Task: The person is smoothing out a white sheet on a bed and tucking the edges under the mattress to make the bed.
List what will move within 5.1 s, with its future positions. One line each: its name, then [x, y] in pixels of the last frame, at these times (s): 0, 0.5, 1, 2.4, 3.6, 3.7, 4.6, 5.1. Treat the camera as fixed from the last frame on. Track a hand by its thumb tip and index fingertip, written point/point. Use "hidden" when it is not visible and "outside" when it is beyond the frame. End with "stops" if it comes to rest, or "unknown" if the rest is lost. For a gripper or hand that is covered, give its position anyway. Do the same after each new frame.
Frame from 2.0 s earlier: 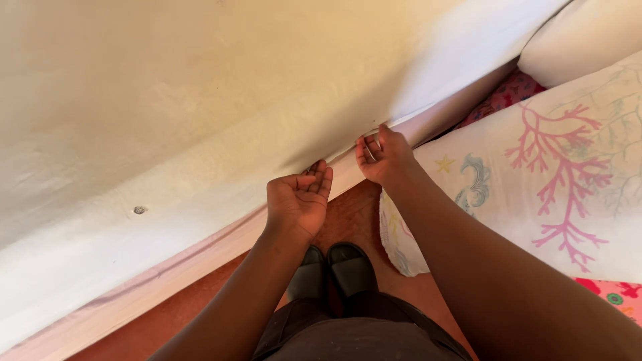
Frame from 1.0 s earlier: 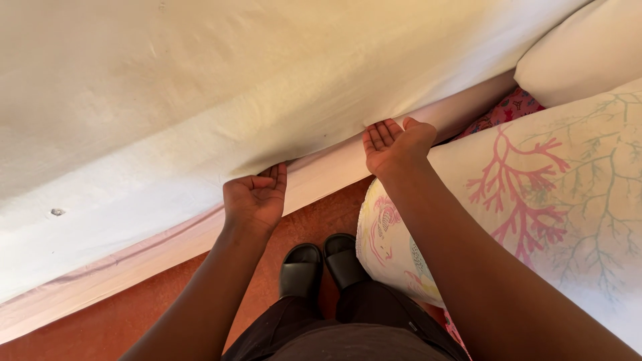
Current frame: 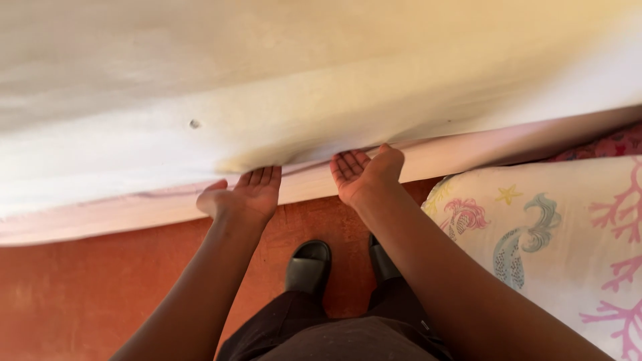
white bed sheet: [281, 70] [289, 82] [240, 98] outside stops
left hand: [228, 181]/[257, 165] [215, 171]/[251, 154] [179, 198]/[217, 172] [297, 180]/[330, 210] [366, 330]/[377, 347] [356, 360]/outside unknown
right hand: [386, 147]/[351, 151] [385, 146]/[344, 146] [339, 151]/[301, 150] [298, 205]/[301, 202] outside/[380, 360] outside unknown

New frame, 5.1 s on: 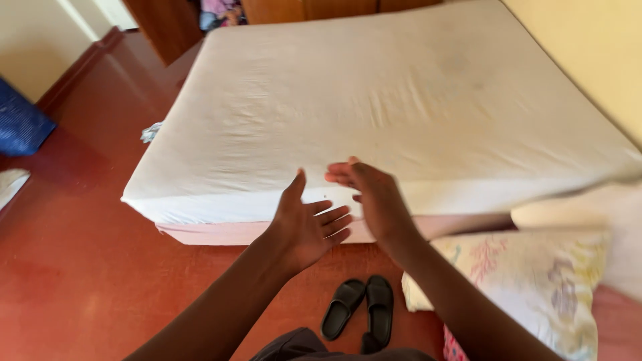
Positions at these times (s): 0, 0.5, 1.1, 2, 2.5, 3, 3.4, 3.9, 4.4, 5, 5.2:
left hand: [302, 172]/[332, 201] [282, 105]/[310, 116] [253, 78]/[273, 86] [375, 119]/[381, 133] [397, 120]/[385, 103] [409, 134]/[392, 117] [445, 147]/[437, 127] [486, 160]/[490, 153] [465, 137]/[470, 135] [429, 113]/[433, 112] [430, 103]/[432, 101]
right hand: [353, 162]/[332, 169] [380, 103]/[366, 117] [411, 54]/[381, 72] [430, 146]/[422, 148] [456, 123]/[445, 126] [464, 128]/[451, 132] [510, 149]/[496, 150] [550, 194]/[550, 192] [514, 178]/[519, 181] [470, 161]/[477, 162] [473, 148]/[478, 147]

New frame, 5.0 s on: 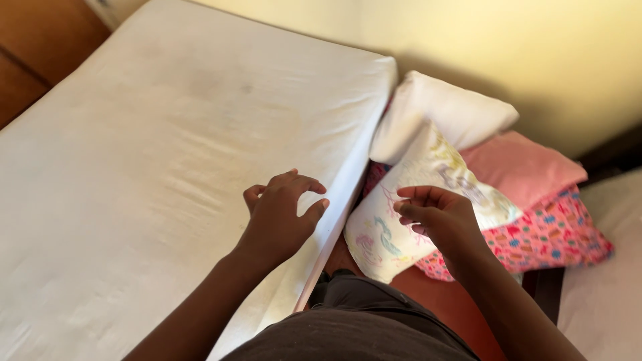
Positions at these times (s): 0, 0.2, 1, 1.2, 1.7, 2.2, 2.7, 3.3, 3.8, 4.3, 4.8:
left hand: [324, 207]/[320, 197] [312, 197]/[307, 188] [245, 349]/[272, 317] outside outside unknown
right hand: [402, 208]/[399, 198] [389, 194]/[384, 185] [307, 241]/[312, 256] [277, 306]/[284, 316] outside outside unknown

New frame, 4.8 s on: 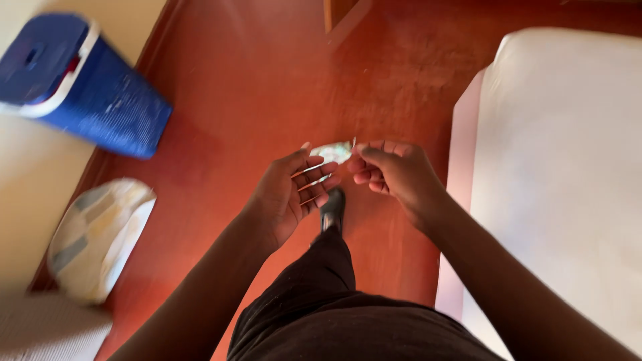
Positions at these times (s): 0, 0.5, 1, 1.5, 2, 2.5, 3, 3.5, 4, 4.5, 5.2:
left hand: [304, 145]/[321, 160] outside outside outside outside outside outside outside [525, 59]/[497, 82] outside/[606, 355] outside
right hand: [365, 149]/[354, 157] outside outside outside outside outside outside outside/[452, 3] [439, 87]/[448, 99] [489, 320]/[493, 332] outside

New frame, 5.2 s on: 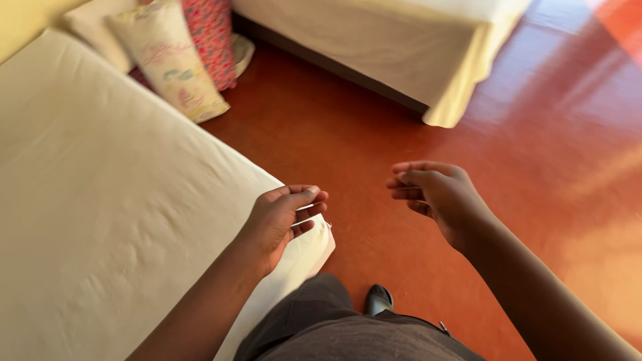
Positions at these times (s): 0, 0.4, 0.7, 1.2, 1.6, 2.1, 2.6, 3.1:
left hand: [312, 189]/[318, 192] [280, 121]/[288, 130] [262, 51]/[269, 58] [199, 7]/[205, 13] outside outside outside outside
right hand: [407, 171]/[397, 170] [353, 74]/[344, 76] [329, 17]/[322, 20] outside outside outside outside outside

